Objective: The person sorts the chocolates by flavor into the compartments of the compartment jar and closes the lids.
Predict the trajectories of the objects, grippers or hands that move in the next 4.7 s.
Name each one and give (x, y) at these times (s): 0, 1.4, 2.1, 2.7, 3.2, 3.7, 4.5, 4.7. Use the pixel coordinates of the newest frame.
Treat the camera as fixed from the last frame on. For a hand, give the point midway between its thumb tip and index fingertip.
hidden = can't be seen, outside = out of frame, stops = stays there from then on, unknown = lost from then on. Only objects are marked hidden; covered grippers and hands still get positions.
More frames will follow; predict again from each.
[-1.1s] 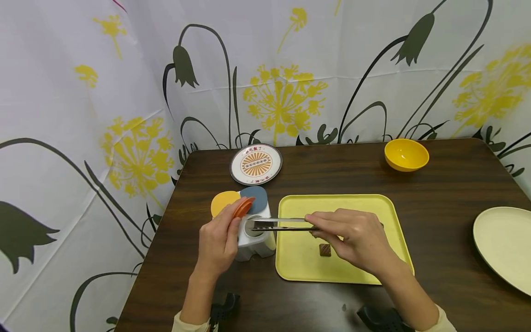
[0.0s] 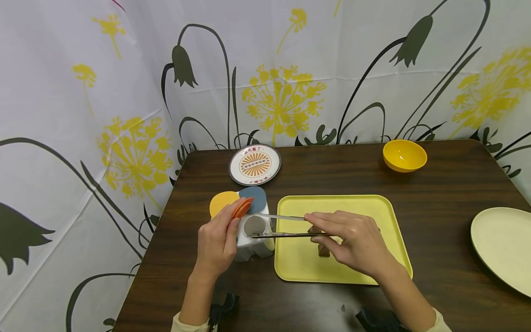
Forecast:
metal tongs: (299, 227) (435, 223) (439, 234) (439, 237) (444, 249) stops
right hand: (299, 228) (433, 228) (432, 234) (429, 237) (431, 236) (399, 216) (278, 223) (264, 221)

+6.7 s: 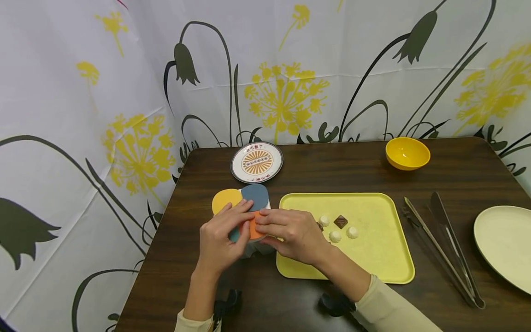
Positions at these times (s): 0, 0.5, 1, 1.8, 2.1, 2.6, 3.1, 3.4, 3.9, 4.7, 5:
left hand: (243, 216) (243, 219) (243, 218) (239, 221) (238, 228) (241, 241) (246, 234) (248, 230) (250, 228) (247, 222) (242, 217)
right hand: (248, 233) (248, 233) (250, 234) (251, 230) (253, 224) (257, 212) (252, 233) (252, 232) (252, 231) (251, 224) (260, 217)

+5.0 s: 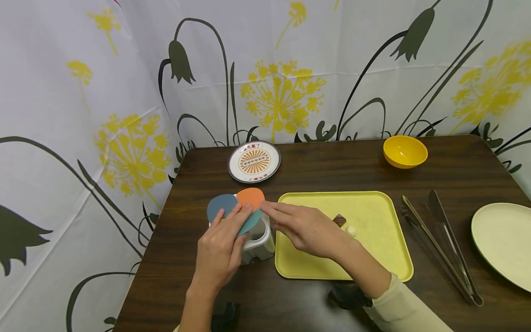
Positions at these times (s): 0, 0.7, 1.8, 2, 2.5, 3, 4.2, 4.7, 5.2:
metal tongs: (444, 244) (444, 244) (440, 233) (440, 232) (430, 221) (382, 224) (365, 227) (365, 216) (318, 226)
dark square chocolate: (339, 220) (339, 220) (339, 220) (339, 220) (339, 220) (339, 220) (341, 216) (336, 200) (284, 213)
right hand: (259, 217) (370, 211) (427, 234) (428, 231) (420, 223) (371, 226) (357, 230) (358, 222) (315, 230)

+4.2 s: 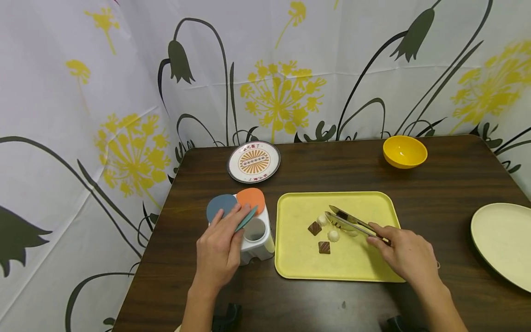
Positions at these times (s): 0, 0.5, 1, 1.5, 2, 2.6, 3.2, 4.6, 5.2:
metal tongs: (365, 228) (364, 217) (317, 227) (294, 235) (295, 237) (311, 235) (353, 252) (357, 250) (356, 244)
dark square chocolate: (341, 216) (336, 200) (284, 214) (258, 228) (256, 231) hidden hidden hidden hidden
dark square chocolate: (324, 247) (324, 247) (324, 247) (324, 247) (324, 247) (324, 247) (324, 247) (324, 243) (323, 236)
right hand: (357, 230) (357, 222) (315, 230) (290, 238) (289, 239) (307, 238) (341, 252) (348, 251) (349, 246)

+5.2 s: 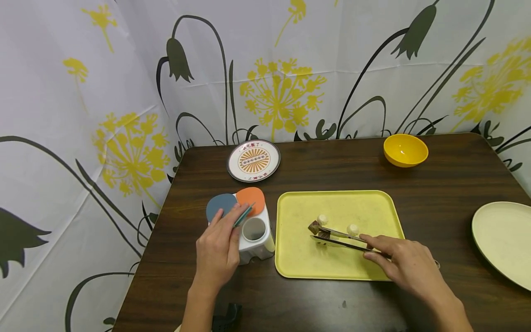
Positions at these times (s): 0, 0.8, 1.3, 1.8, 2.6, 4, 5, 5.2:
metal tongs: (357, 243) (320, 232) (294, 232) (292, 233) (303, 232) (342, 237) (344, 233) (344, 233)
dark square chocolate: (324, 235) (281, 227) (257, 230) (254, 232) hidden hidden hidden hidden
right hand: (350, 246) (321, 234) (292, 234) (288, 235) (297, 233) (332, 237) (336, 235) (336, 234)

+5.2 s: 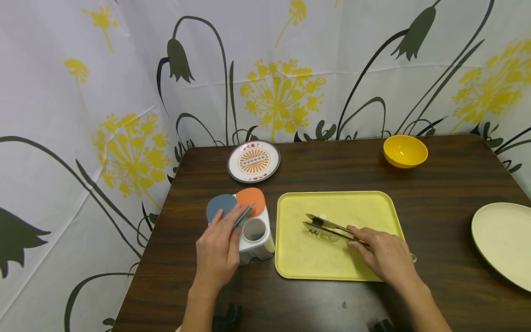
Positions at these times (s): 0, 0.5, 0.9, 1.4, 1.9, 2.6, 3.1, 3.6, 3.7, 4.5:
metal tongs: (344, 233) (343, 226) (333, 221) (307, 229) (295, 234) (295, 235) (320, 227) (372, 217) (384, 215) (443, 227)
dark square chocolate: (318, 221) (314, 213) (296, 208) (268, 223) (257, 231) hidden hidden hidden hidden hidden
right hand: (336, 235) (336, 229) (328, 224) (303, 231) (291, 236) (292, 236) (314, 228) (362, 221) (373, 219) (434, 229)

